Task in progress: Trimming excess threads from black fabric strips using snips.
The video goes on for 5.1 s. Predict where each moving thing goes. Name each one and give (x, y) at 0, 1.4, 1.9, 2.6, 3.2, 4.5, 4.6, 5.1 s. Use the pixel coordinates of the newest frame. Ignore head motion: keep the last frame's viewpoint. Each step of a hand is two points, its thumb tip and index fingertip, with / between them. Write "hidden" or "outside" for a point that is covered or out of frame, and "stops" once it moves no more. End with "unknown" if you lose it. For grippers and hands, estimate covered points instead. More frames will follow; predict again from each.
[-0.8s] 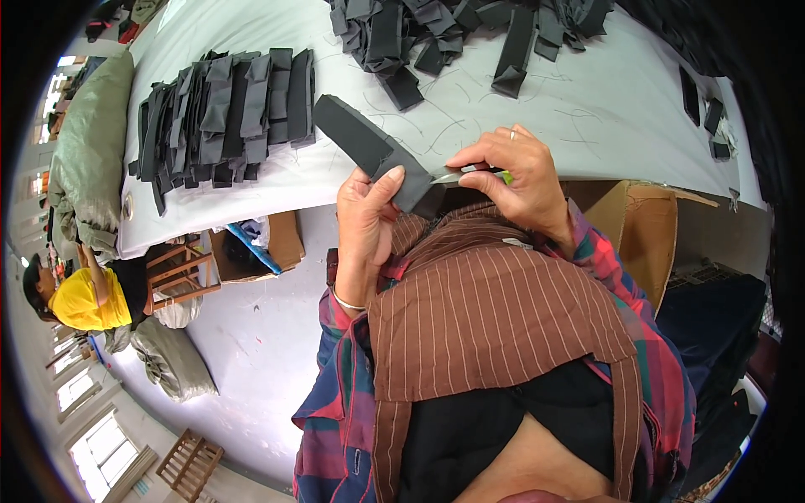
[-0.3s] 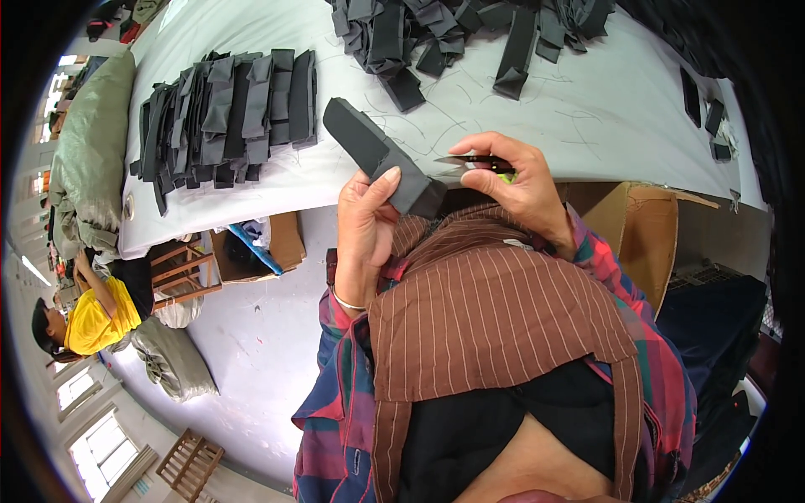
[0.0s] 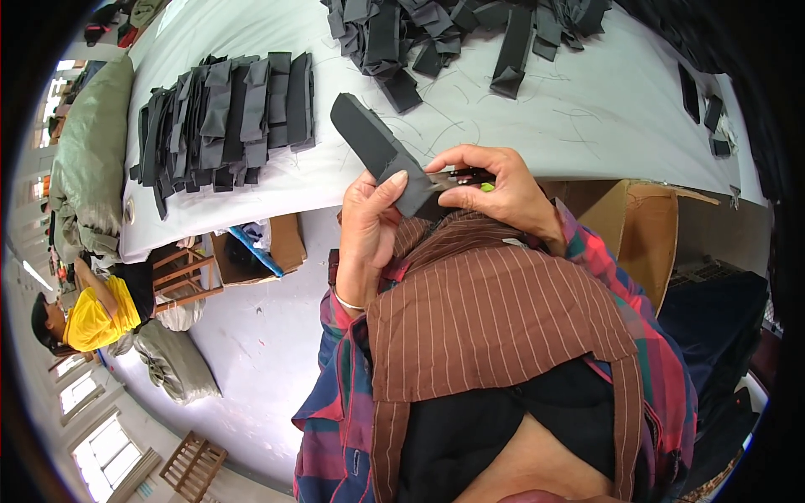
black fabric strip: (387, 156) (409, 210) (397, 208) (401, 207) (413, 186) (398, 189) stops
black thread snips with green ribbon: (460, 177) (470, 127) (457, 129) (447, 138) (429, 99) (415, 167) stops
left hand: (399, 175)/(403, 161) (424, 177)/(417, 154) (399, 160)/(397, 149) (404, 160)/(401, 149) (379, 119)/(396, 112) (355, 134)/(377, 111) (358, 135)/(380, 111) (362, 133)/(386, 111)
right hand: (443, 195)/(434, 175) (456, 146)/(454, 160) (447, 141)/(446, 116) (440, 146)/(437, 132) (405, 109)/(404, 99) (411, 173)/(413, 160) stops

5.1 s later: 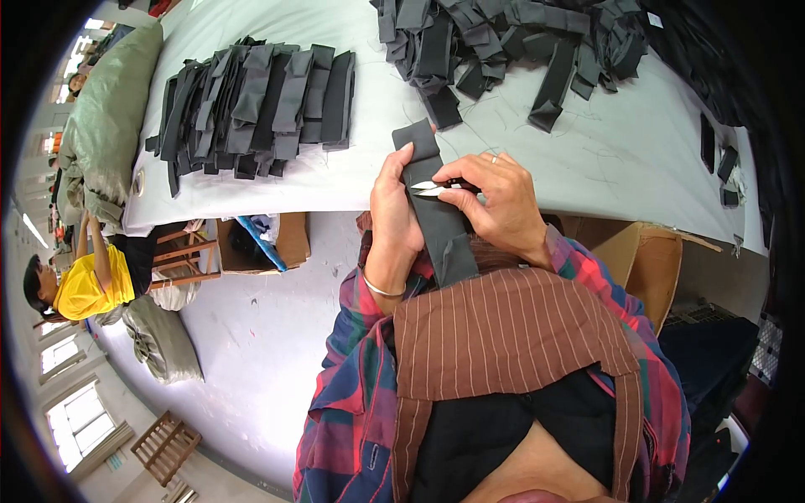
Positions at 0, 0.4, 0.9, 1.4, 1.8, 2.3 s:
black fabric strip: (435, 206) (436, 210) (423, 225) (426, 194) (457, 185) (466, 177)
black thread snips with green ribbon: (448, 187) (446, 190) (457, 166) (466, 144) (495, 129) (555, 128)
left hand: (404, 145)/(429, 126) (407, 148)/(430, 131) (395, 158)/(420, 141) (405, 135)/(431, 130) (446, 162)/(457, 153) (433, 156)/(443, 144)
right hand: (443, 195)/(447, 183) (442, 196)/(448, 185) (431, 204)/(434, 192) (447, 159)/(448, 118) (472, 141)/(474, 126) (533, 146)/(530, 134)

